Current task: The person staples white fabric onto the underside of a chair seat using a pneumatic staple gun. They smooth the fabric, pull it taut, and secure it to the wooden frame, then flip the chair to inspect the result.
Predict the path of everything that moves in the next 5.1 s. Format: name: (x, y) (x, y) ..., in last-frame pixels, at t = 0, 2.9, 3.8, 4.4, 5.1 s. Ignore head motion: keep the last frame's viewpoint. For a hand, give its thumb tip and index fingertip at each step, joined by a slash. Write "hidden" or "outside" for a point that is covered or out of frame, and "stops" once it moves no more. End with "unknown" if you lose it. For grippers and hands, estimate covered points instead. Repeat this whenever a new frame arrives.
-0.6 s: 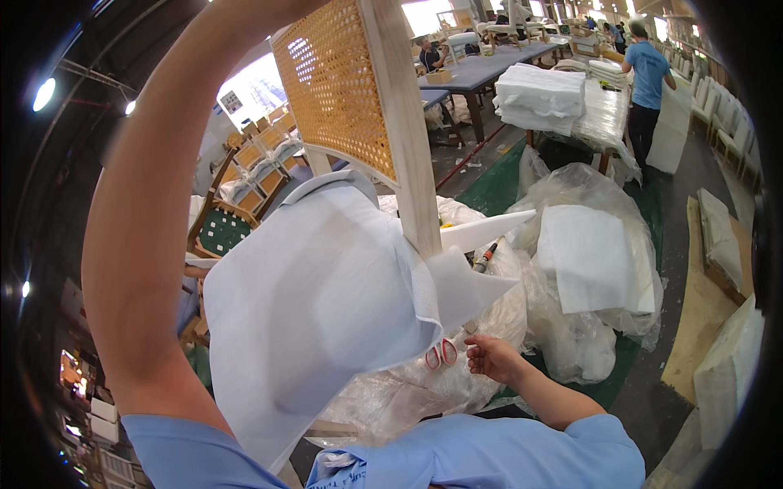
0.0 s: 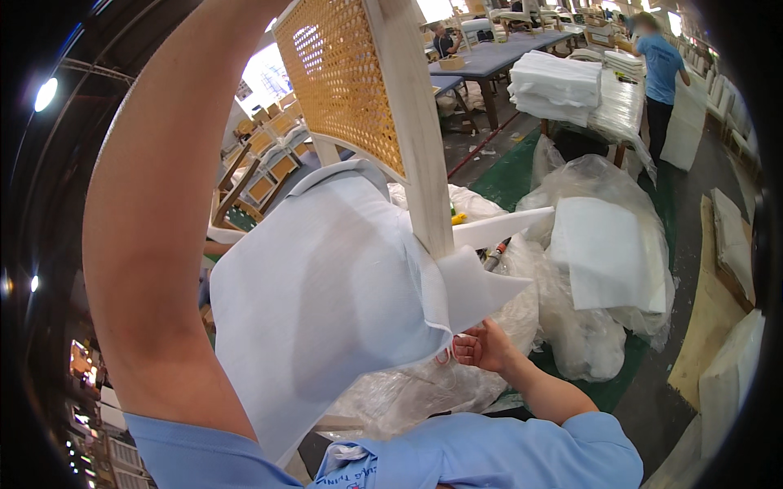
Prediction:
wooden cane-back chair with white seat fabric: (349, 263) (164, 404) (165, 419) (182, 436) (144, 329)
right hand: (483, 311)/(456, 330) (315, 330)/(291, 309) (143, 397)/(148, 392) (124, 423)/(124, 419) (134, 311)/(136, 306)

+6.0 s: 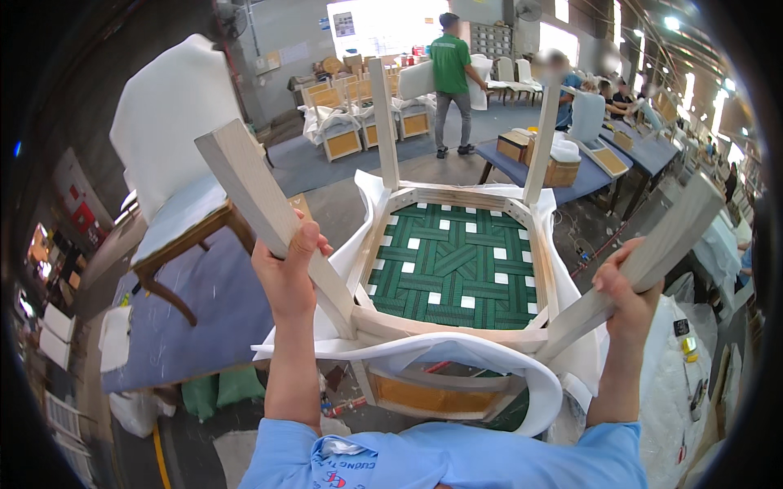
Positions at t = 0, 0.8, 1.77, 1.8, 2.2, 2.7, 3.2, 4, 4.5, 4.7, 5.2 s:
wooden cane-back chair with white seat fabric: (450, 275) (432, 173) (434, 172) (432, 172) (413, 192) (389, 211) (384, 204) (373, 197) (388, 173) (392, 173) (403, 176)
left hand: (309, 223)/(301, 217) (343, 195)/(334, 191) (355, 196)/(348, 196) (353, 199)/(346, 199) (337, 212)/(334, 212) (315, 209)/(313, 211) (296, 201)/(295, 202) (311, 213)/(305, 212) (325, 219)/(320, 221) (328, 221)/(324, 222) (345, 226)/(343, 228)
right hand: (603, 275)/(617, 253) (505, 184)/(512, 181) (487, 174)/(491, 172) (485, 177)/(490, 174) (478, 198)/(486, 194) (455, 228)/(463, 225) (436, 216)/(443, 216) (447, 222)/(455, 219) (457, 203)/(465, 199) (459, 199)/(466, 194) (460, 179)/(466, 173)

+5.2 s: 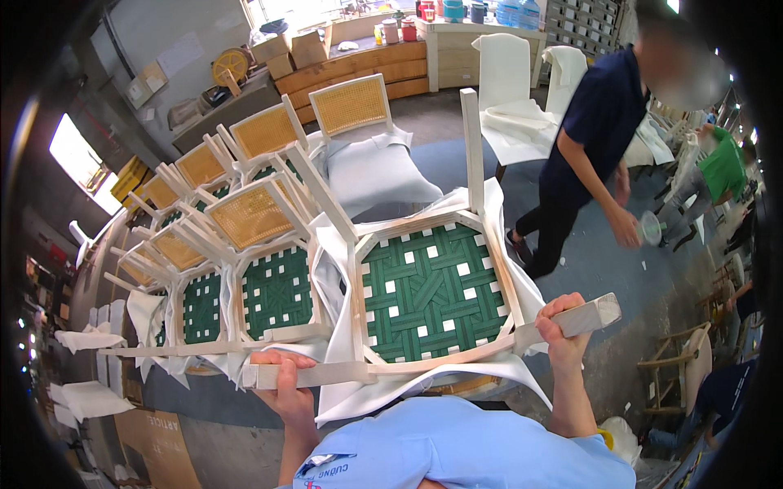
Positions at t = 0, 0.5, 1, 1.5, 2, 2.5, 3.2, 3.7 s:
wooden cane-back chair with white seat fabric: (432, 296) (422, 330) (434, 337) (450, 331) (432, 303) (429, 296) (447, 290) (462, 288)
left hand: (284, 363)/(281, 361) (285, 375)/(277, 370) (300, 373)/(290, 372) (315, 378)/(308, 378) (353, 419)/(334, 386) (354, 383)/(365, 398) (329, 373)/(350, 373) (529, 380)/(516, 375)
right hand: (540, 324)/(555, 315) (540, 359)/(555, 350) (547, 352)/(559, 344) (541, 347)/(551, 341) (532, 375)/(532, 357) (520, 357)/(515, 363) (514, 341)/(501, 357) (636, 326)/(630, 328)

